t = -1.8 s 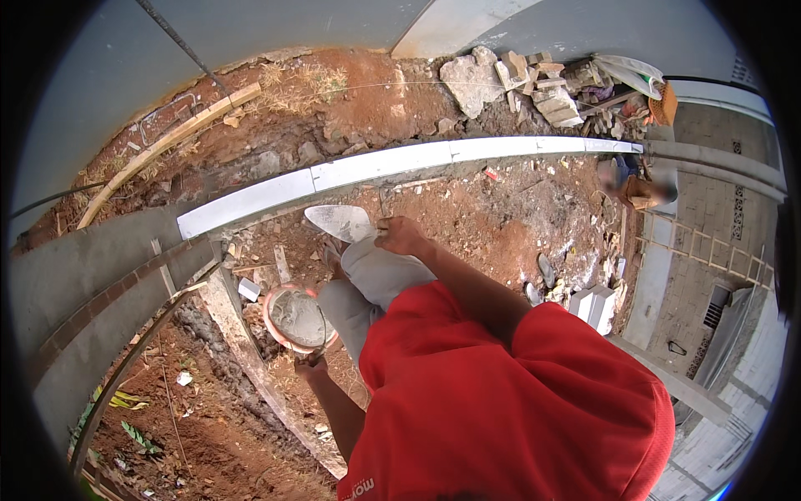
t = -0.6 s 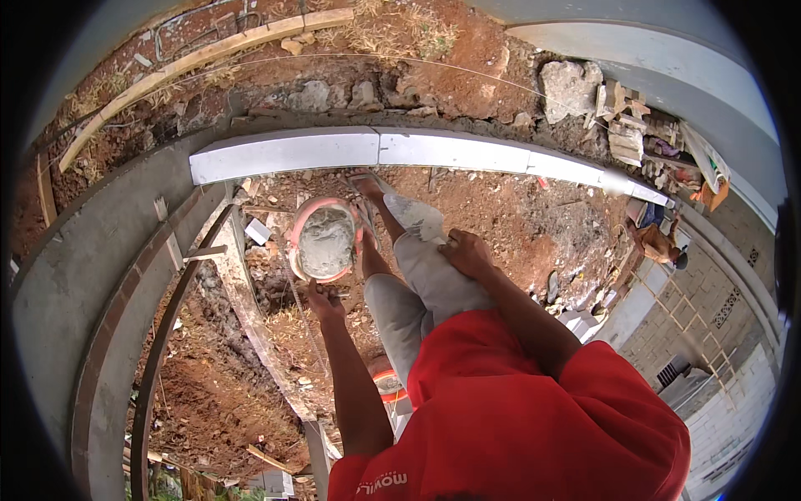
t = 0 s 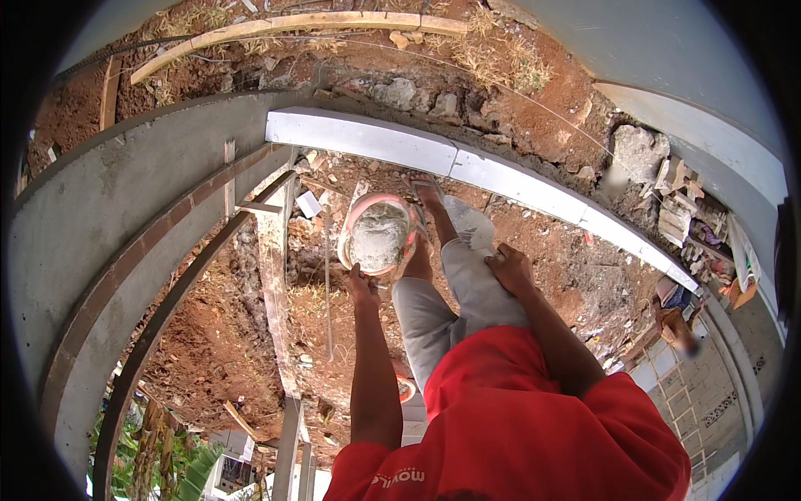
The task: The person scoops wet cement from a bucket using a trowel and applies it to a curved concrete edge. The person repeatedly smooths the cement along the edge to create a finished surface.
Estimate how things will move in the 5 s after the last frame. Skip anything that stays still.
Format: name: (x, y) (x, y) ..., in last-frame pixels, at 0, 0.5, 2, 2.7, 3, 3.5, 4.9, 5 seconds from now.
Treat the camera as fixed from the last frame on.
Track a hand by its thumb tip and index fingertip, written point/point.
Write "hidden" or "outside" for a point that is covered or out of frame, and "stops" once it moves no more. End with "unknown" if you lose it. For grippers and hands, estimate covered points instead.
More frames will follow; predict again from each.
orange plastic mortar bucket: (379, 235) (372, 226) (321, 198) (325, 194) (325, 194) (322, 197) (328, 189) (327, 192)
metal trowel with wooden handle: (473, 229) (466, 229) (480, 258) (475, 261) (415, 243) (371, 190) (345, 190) (339, 184)
left hand: (354, 263)/(358, 276) (353, 249)/(356, 260) (344, 186)/(339, 187) (342, 190)/(333, 181) (341, 192)/(333, 182) (315, 196)/(310, 184) (312, 189)/(297, 182) (311, 191)/(295, 185)
right hand: (488, 261)/(498, 258) (480, 261)/(490, 257) (486, 287)/(495, 287) (474, 297)/(482, 298) (435, 271)/(443, 269) (387, 202)/(395, 192) (354, 200)/(362, 193) (349, 193)/(353, 184)

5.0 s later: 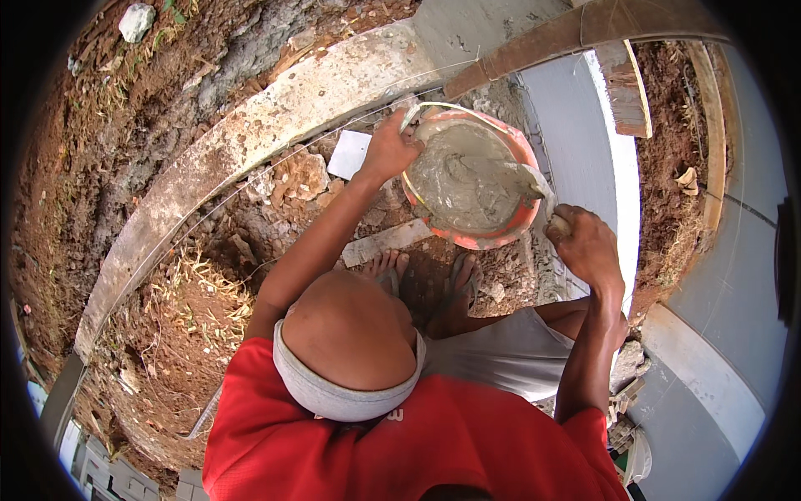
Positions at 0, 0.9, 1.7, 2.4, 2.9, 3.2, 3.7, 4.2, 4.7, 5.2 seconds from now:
metal trowel with wooden handle: (533, 194) (482, 222) (479, 213) (488, 211) (486, 197) (363, 140) (328, 80) (314, 121) (375, 100) (503, 158)
left hand: (419, 144)/(405, 109) (426, 146)/(409, 114) (436, 165)/(415, 146) (428, 161)/(422, 148) (256, 179)/(299, 161) (250, 183)/(303, 155) (253, 169)/(305, 142) (251, 161)/(297, 129) (254, 153)/(294, 129) (360, 148)/(369, 152)
right hand: (545, 224)/(551, 217) (491, 231)/(493, 253) (480, 210)/(476, 229) (492, 213)/(490, 238) (496, 200)/(501, 228) (387, 142)/(412, 163) (355, 115)/(375, 99) (337, 133)/(368, 144) (404, 129)/(427, 125) (513, 191)/(522, 191)

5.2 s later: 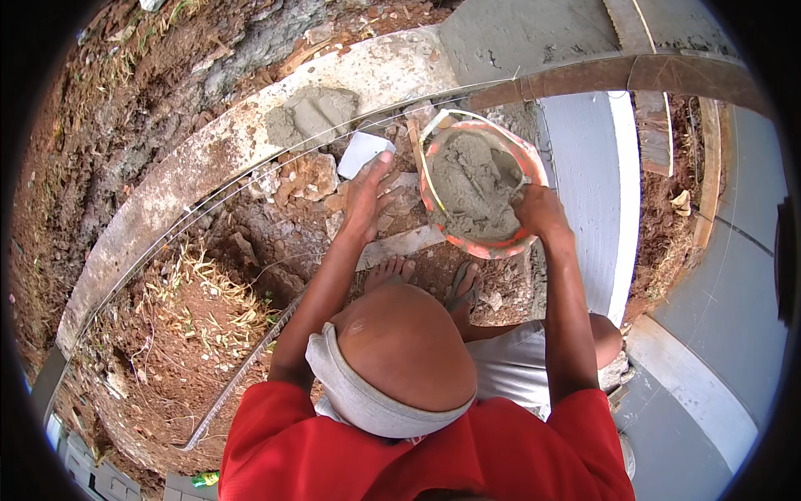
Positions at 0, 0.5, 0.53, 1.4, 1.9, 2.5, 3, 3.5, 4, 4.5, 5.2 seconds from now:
orange plastic mortar bucket: (483, 184) (482, 186) (481, 186) (487, 201) (489, 202) (479, 192) stops
metal trowel with wooden handle: (508, 173) (502, 173) (493, 178) (504, 237) (481, 238) (487, 226) (420, 170) (351, 102) (356, 133) (359, 121) (360, 127)
left hand: (374, 155)/(376, 159) (428, 157)/(425, 158) (428, 158)/(425, 158) (436, 197)/(436, 188) (437, 210)/(440, 197) (437, 202)/(427, 175) (338, 198)/(330, 182) (339, 147)/(356, 137) (336, 138)/(367, 126) (340, 131)/(361, 119) (349, 174)/(352, 157)
right hand: (517, 205)/(525, 205) (522, 193)/(525, 192) (510, 195)/(513, 194) (524, 250)/(527, 251) (483, 239)/(482, 264) (491, 238)/(477, 260) (416, 198)/(409, 209) (368, 120)/(351, 132) (354, 152)/(353, 168) (382, 150)/(402, 144) (400, 164)/(403, 157)

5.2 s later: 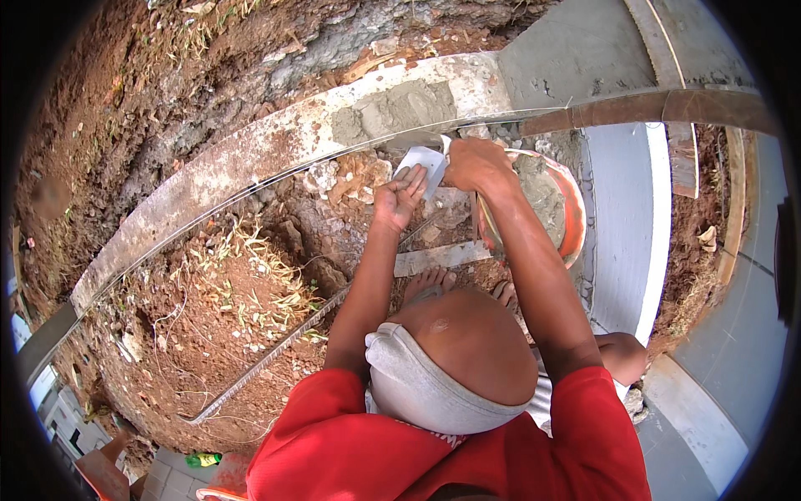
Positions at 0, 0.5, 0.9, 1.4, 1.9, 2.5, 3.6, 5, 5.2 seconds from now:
orange plastic mortar bucket: (531, 213) (531, 213) (531, 200) (536, 195) (533, 205) (534, 226) (529, 215) stops
metal trowel with wooden handle: (425, 138) (543, 154) (568, 195) hidden hidden (529, 249) (527, 239) (492, 131) (453, 146)
left hand: (405, 183)/(408, 168) (450, 166)/(456, 163) (500, 189)/(491, 185) (498, 184)/(491, 179) (510, 162)/(499, 153) (504, 185)/(498, 180) (469, 163)/(461, 174) (458, 135)/(473, 127) (458, 132)/(475, 124)
right hand: (459, 176)/(462, 171) (573, 199)/(571, 191) (577, 212)/(580, 217) (579, 236)/(579, 240) (553, 259)/(550, 276) (531, 264)/(532, 258) (528, 255)/(523, 274) (486, 152)/(481, 166) (460, 152)/(464, 167)

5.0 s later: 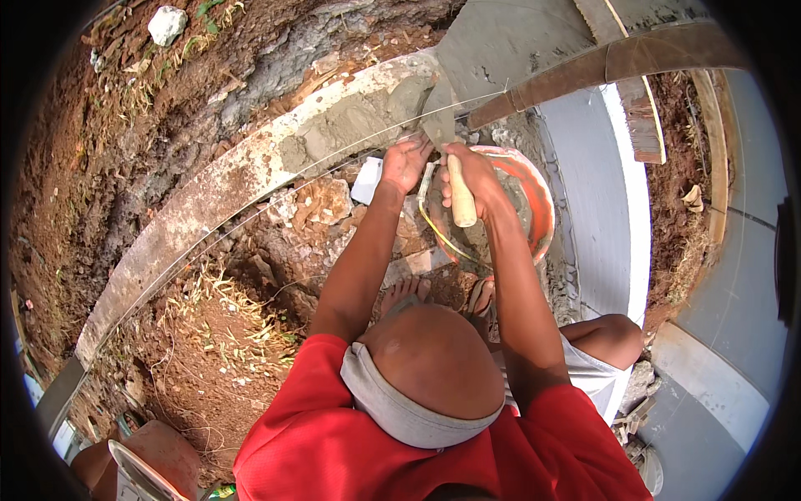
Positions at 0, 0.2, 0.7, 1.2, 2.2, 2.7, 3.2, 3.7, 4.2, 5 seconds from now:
orange plastic mortar bucket: (488, 209) (488, 209) (488, 209) (487, 217) (514, 242) (495, 224) (490, 223) (502, 221) (487, 222) (411, 267)
metal trowel with wooden handle: (442, 130) (405, 153) (544, 203) (501, 236) (492, 278) (500, 254) (433, 129) (450, 120) (549, 218) (473, 221)
left hand: (414, 140)/(429, 128) (413, 136)/(430, 125) (418, 150)/(431, 152) (452, 203)/(453, 188) (486, 230)/(487, 212) (435, 208)/(442, 202) (437, 207)/(439, 198) (444, 206)/(438, 197) (454, 199)/(448, 178) (390, 285)/(390, 259)
right hand: (439, 153)/(436, 168) (412, 158)/(420, 172) (565, 247)/(569, 235) (518, 259)/(523, 249) (494, 280)/(490, 300) (495, 284)/(492, 291) (455, 159)/(454, 170) (445, 141)/(444, 155) (567, 256)/(572, 252) (498, 259)/(497, 240)

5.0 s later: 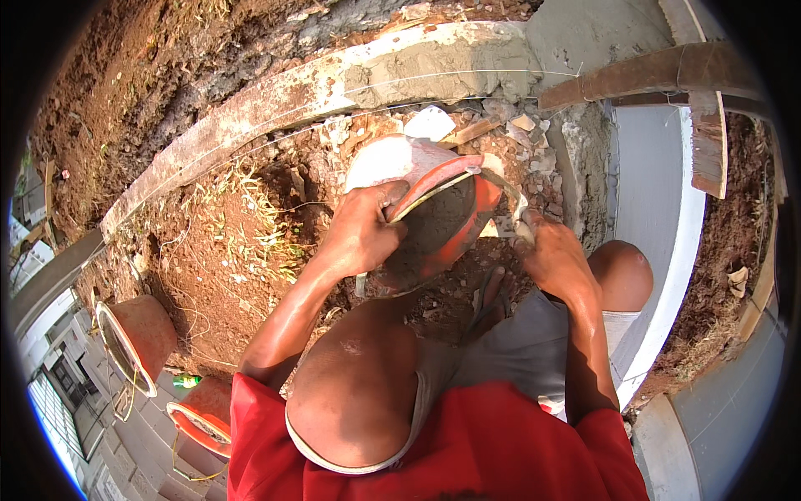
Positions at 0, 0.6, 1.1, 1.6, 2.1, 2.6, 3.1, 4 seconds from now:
orange plastic mortar bucket: (419, 210) (368, 206) (362, 204) (360, 205) stops
metal trowel with wooden handle: (509, 197) (428, 144) (407, 189) (389, 201) (423, 215) (403, 241) (478, 144) (348, 108)
left hand: (400, 227)/(409, 202) (339, 215)/(340, 191) (344, 216)/(346, 172) (348, 217)/(347, 167) (355, 208)/(347, 157) (353, 203)/(344, 157) (353, 212)/(350, 168) (365, 222)/(364, 172)
right hand: (522, 244)/(528, 225) (450, 183)/(460, 173) (442, 226)/(440, 201) (408, 231)/(418, 245) (446, 227)/(454, 219) (423, 253)/(446, 259) (512, 168)/(525, 171) (369, 104)/(379, 113)

